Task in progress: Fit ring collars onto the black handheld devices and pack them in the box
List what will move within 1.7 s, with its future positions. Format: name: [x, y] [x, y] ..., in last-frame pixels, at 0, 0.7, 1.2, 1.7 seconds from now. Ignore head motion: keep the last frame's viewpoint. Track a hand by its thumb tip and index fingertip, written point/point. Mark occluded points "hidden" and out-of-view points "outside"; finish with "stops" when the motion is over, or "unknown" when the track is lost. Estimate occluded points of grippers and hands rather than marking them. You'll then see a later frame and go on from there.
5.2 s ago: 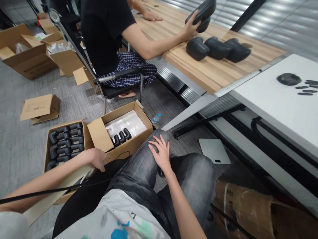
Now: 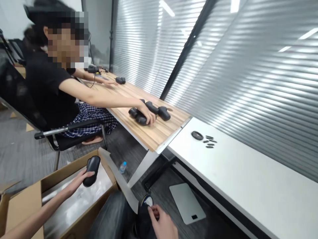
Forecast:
pair of black handheld devices: [91, 171] [151, 128] [126, 100] [130, 97]
left hand: [93, 170]/[92, 172] [151, 138]/[144, 128] [142, 103]/[136, 96] [151, 109]/[149, 107]
right hand: [150, 206]/[146, 213] [156, 210]/[152, 215] [161, 198]/[153, 200] [151, 110]/[159, 107]

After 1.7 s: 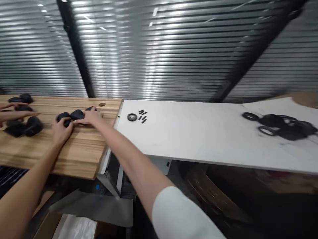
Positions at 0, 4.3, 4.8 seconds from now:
white plastic-wrapped packing sheet: [75, 228] outside outside
left hand: [72, 121]/[71, 119] outside outside

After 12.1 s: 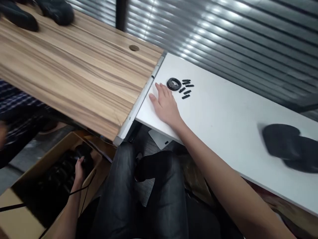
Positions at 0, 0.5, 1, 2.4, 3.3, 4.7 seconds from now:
pair of black handheld devices: [83, 157] [113, 187] [239, 132] [192, 110] [65, 50] [65, 50]
left hand: [84, 150]/[86, 154] [118, 205]/[104, 166] [239, 147]/[216, 130] [191, 136]/[182, 101] [56, 125]/[59, 120] [91, 154]/[91, 157]
right hand: [150, 94]/[153, 84] [192, 108]/[162, 103] [244, 136]/[238, 121] [188, 103]/[182, 107] [101, 74]/[107, 66] [108, 72]/[112, 69]

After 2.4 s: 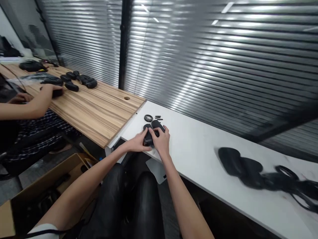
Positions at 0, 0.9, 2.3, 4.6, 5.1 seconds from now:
pair of black handheld devices: [153, 131] [91, 100] [91, 100] hidden hidden
left hand: [155, 148]/[151, 128] [73, 137]/[75, 135] [86, 172]/[85, 176] unknown
right hand: [151, 128]/[152, 131] [106, 110]/[111, 106] [110, 110]/[113, 108] unknown

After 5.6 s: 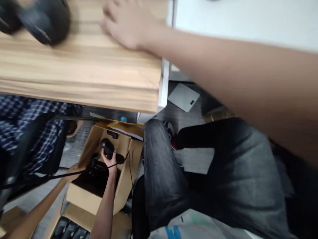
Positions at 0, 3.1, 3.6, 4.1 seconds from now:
black handheld device: [109, 149] hidden hidden outside
black handheld device: hidden [112, 171] [107, 164] [96, 150]
left hand: [114, 150]/[103, 146] [116, 170]/[114, 173] unknown

